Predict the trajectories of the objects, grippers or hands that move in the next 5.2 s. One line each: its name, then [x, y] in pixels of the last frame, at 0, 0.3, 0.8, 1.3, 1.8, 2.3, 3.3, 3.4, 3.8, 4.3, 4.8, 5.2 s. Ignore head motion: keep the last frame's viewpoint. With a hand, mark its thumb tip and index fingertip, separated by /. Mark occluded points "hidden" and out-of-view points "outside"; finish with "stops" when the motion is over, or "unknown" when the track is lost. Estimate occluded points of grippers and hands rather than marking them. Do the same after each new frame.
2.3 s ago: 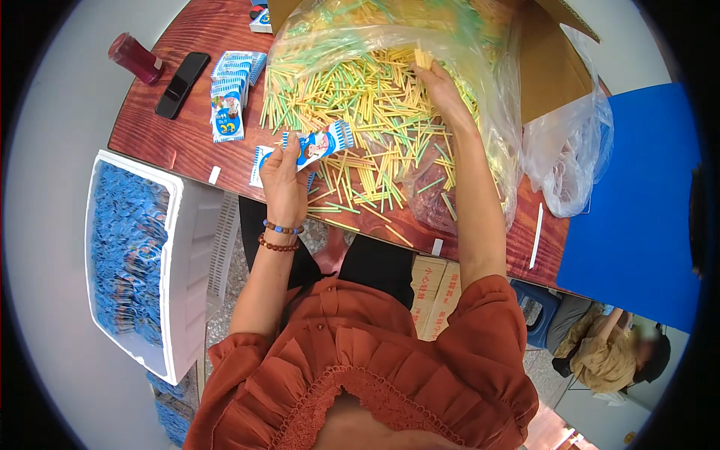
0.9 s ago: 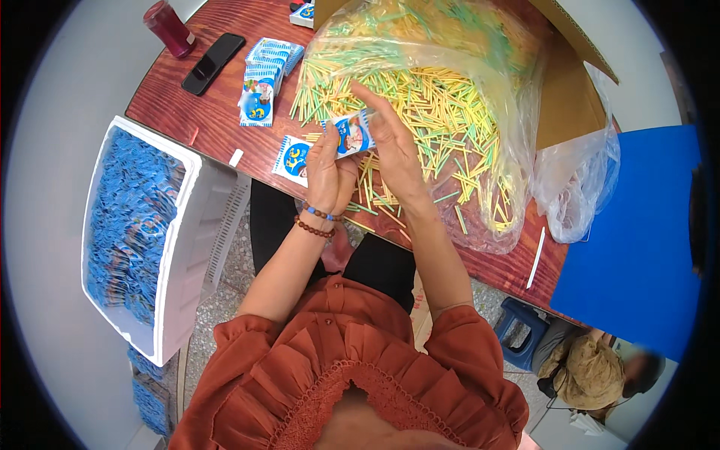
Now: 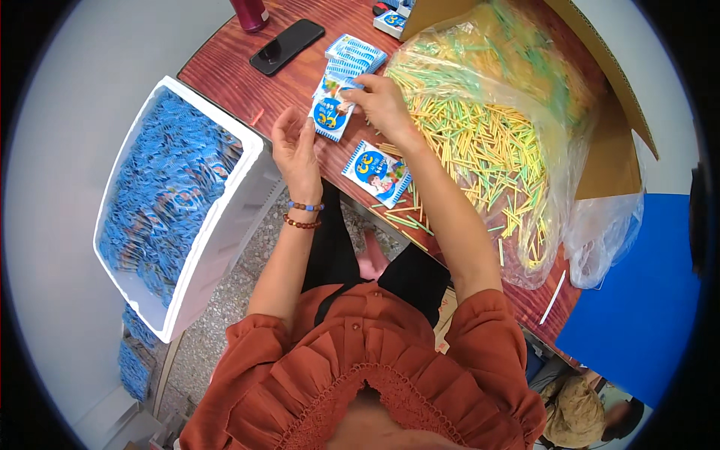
blue and white candy packet: [377, 173] [377, 173] [392, 153] [444, 166] [445, 164] [452, 176] [447, 166] [450, 167] [457, 164] [459, 166] [461, 160] [436, 141]
bunch of yellow candy sticks: hidden hidden hidden hidden hidden hidden [523, 142] [521, 146] [511, 156] [503, 162] hidden hidden
left hand: [312, 121]/[307, 111] [331, 125]/[321, 112] [338, 126]/[332, 114] [408, 140]/[411, 139] [404, 138]/[412, 143] [413, 151]/[420, 160] [407, 145]/[415, 149] [412, 145]/[421, 150] [417, 143]/[426, 151] [420, 142]/[430, 152] [422, 139]/[433, 148] [399, 127]/[409, 131]
right hand: [350, 91]/[351, 90] [373, 114]/[382, 102] [407, 155]/[408, 153] [438, 163]/[434, 158] [476, 175]/[473, 162] [477, 179]/[470, 174] [518, 138]/[512, 134] [526, 138]/[520, 133] [524, 151]/[522, 141] [512, 158]/[507, 145] [490, 149]/[477, 127] [496, 154]/[494, 154]

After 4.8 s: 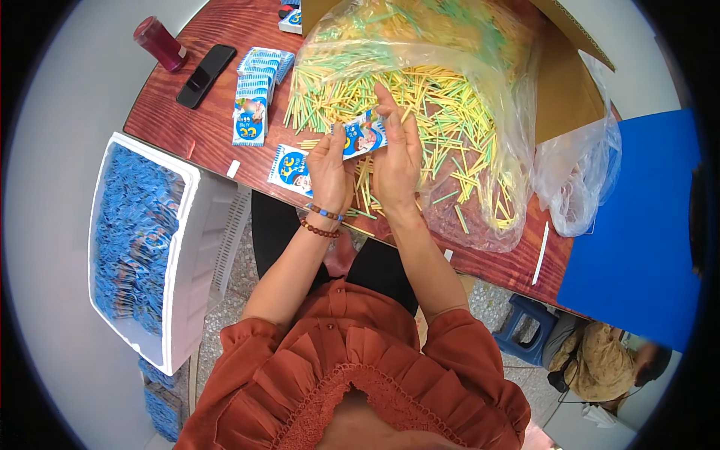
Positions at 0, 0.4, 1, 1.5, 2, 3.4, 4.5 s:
blue and white candy packet: [361, 135] [333, 124] [352, 134] [358, 137] [356, 131] [318, 120] [246, 126]
yellow candy stick: hidden hidden [429, 120] [398, 133] [389, 102] hidden hidden
left hand: [336, 126]/[351, 131] [311, 121]/[324, 122] [328, 128]/[341, 129] [335, 125]/[344, 135] [331, 122]/[344, 128] [293, 121]/[308, 109] [252, 143]/[241, 134]
right hand: [398, 113]/[382, 96] [426, 117]/[426, 119] [428, 126]/[427, 126] [409, 136]/[408, 130] [394, 113]/[394, 108] [394, 105]/[391, 92] [313, 156]/[323, 143]

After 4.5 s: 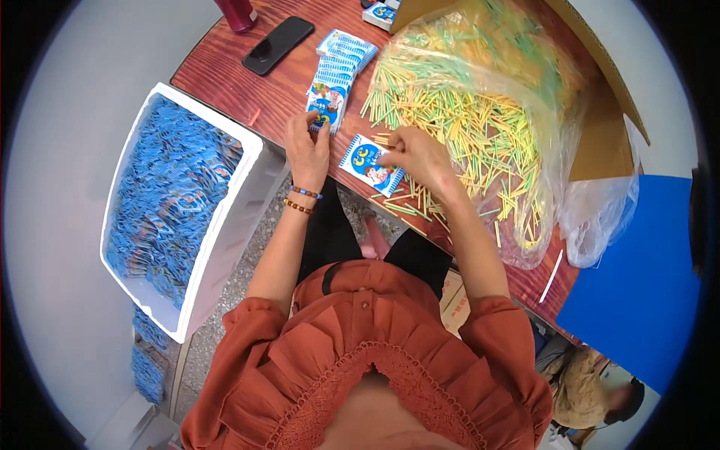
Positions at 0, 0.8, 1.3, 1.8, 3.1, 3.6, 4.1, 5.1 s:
blue and white candy packet: [372, 164] [408, 154] [415, 157] [421, 161] [410, 156] [409, 154] [441, 133] [453, 98]
bunch of yellow and green candy sticks: hidden hidden hidden hidden hidden hidden [508, 158] [473, 146]
left hand: [326, 125]/[316, 113] [403, 142]/[405, 140] [409, 146]/[409, 142] [408, 144]/[411, 149] [396, 140]/[403, 150] [394, 140]/[402, 149] [425, 120]/[433, 129] [428, 100]/[448, 107]
right hand: [385, 152]/[394, 142] [429, 159]/[426, 155] [437, 164]/[435, 173] [445, 163]/[438, 164] [524, 148]/[531, 143] [529, 149]/[529, 148] [507, 152]/[499, 152] [477, 138]/[469, 130]

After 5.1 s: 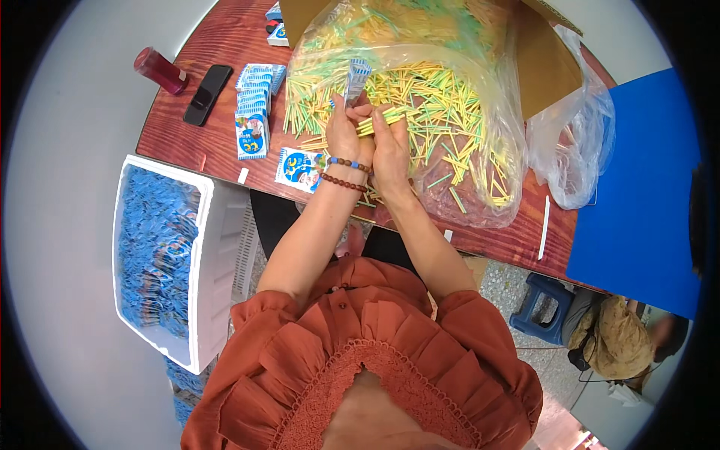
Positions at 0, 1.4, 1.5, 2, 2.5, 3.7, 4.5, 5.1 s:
blue and white candy packet: [356, 83] [342, 104] [333, 102] [257, 140] [252, 145] stops
blue and white candy packet: [302, 170] [302, 170] [302, 170] [302, 170] [290, 172] [345, 141] [350, 140] [341, 141]
left hand: [334, 95]/[358, 93] [318, 103]/[335, 91] [311, 105]/[329, 92] [245, 155]/[246, 147] [261, 158]/[253, 150] [322, 130]/[331, 129] [320, 132]/[332, 135] [314, 134]/[326, 138]
right hand: [378, 111]/[372, 107] [376, 77]/[373, 57] [361, 89]/[366, 67] [270, 127]/[270, 120] [319, 163]/[330, 149] [364, 130]/[360, 136] [447, 107]/[447, 99] [442, 101]/[440, 92]

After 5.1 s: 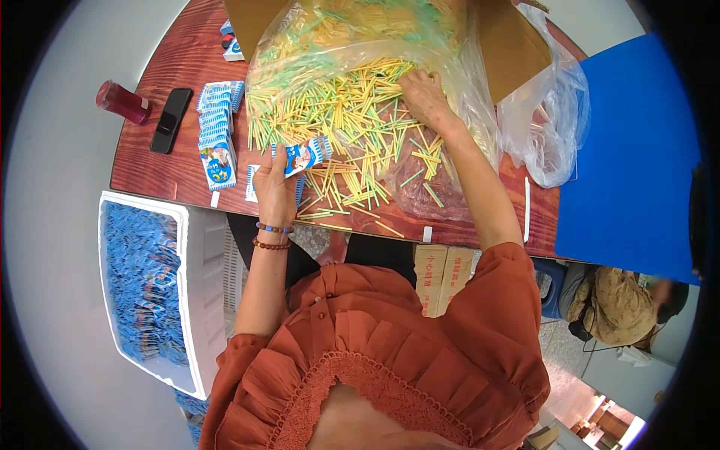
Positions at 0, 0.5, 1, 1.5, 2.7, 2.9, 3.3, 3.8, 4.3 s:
blue and white candy packet: [302, 155] [299, 158] [309, 102] [309, 100] [298, 124] [298, 123] [302, 123] [303, 120] [308, 116]
bunch of yellow and green candy sticks: hidden hidden [349, 127] [353, 110] [341, 109] [342, 109] [341, 106] hidden hidden
left hand: [278, 148]/[290, 150] [278, 150]/[290, 151] [287, 93]/[306, 94] [292, 100]/[312, 100] [278, 112]/[291, 111] [281, 112]/[293, 111] [286, 113]/[298, 113] [289, 112]/[301, 115] [295, 110]/[310, 111]
right hand: [406, 95]/[403, 87] [405, 85]/[411, 82] [351, 131]/[358, 141] [352, 102]/[344, 102] [357, 120]/[364, 110] [356, 118]/[361, 108] [356, 111]/[353, 105] [339, 101]/[338, 97] [335, 52]/[332, 53]

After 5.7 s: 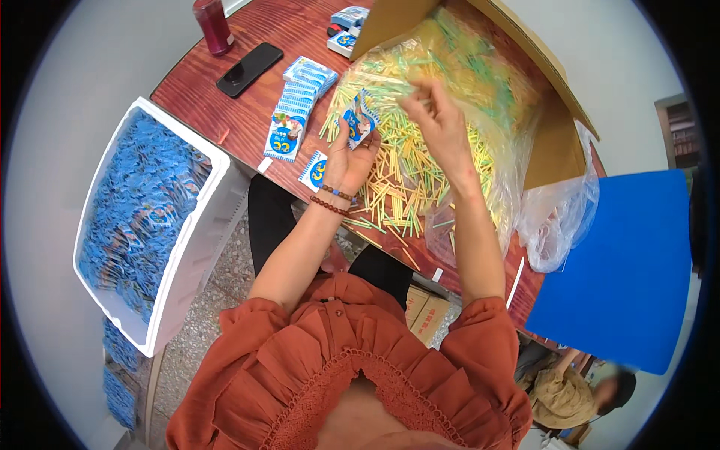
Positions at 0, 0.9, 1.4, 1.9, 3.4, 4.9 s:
blue and white candy packet: [359, 120] [283, 142] [288, 141] stops
blue and white candy packet: [317, 172] [317, 172] [350, 164] [378, 167] [370, 165] [380, 163]
left hand: [342, 118]/[358, 112] [285, 157]/[277, 142] [302, 152]/[293, 136] [358, 150]/[360, 150] [340, 148]/[348, 152] [350, 147]/[358, 151]
right hand: [398, 107]/[404, 85] [324, 135]/[332, 126] [358, 160]/[360, 158] [380, 169]/[378, 166] [491, 178]/[484, 168] [456, 152]/[448, 152]

